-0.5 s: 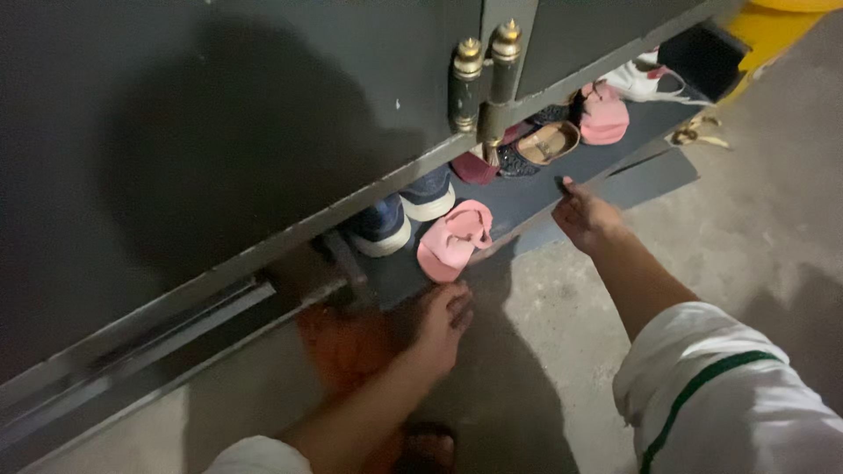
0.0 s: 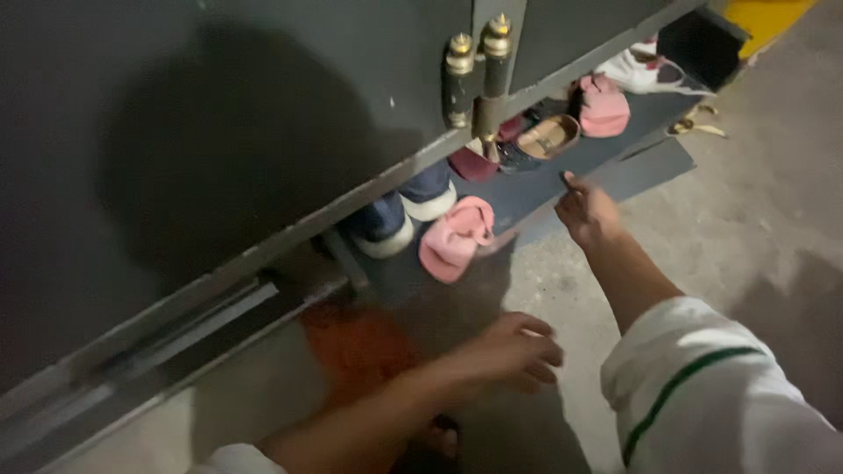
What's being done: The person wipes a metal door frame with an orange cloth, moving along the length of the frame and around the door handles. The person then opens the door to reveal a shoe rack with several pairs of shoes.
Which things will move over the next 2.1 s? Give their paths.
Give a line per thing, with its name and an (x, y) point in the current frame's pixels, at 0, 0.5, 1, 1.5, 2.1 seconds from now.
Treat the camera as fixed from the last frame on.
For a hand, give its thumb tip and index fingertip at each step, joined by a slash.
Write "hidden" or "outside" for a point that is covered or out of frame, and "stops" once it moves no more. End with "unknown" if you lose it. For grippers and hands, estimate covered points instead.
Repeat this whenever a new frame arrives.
dark gray shoe drawer: (516, 180) (541, 179) (578, 223) (604, 253) (600, 255)
left hand: (547, 349)/(544, 338) (547, 270)/(529, 222) (546, 243)/(546, 174) (546, 231)/(520, 176) (506, 210)/(498, 181)
right hand: (572, 177)/(571, 183) (606, 193)/(603, 193) (661, 229)/(654, 224) (673, 259)/(666, 255) (749, 226)/(783, 214)

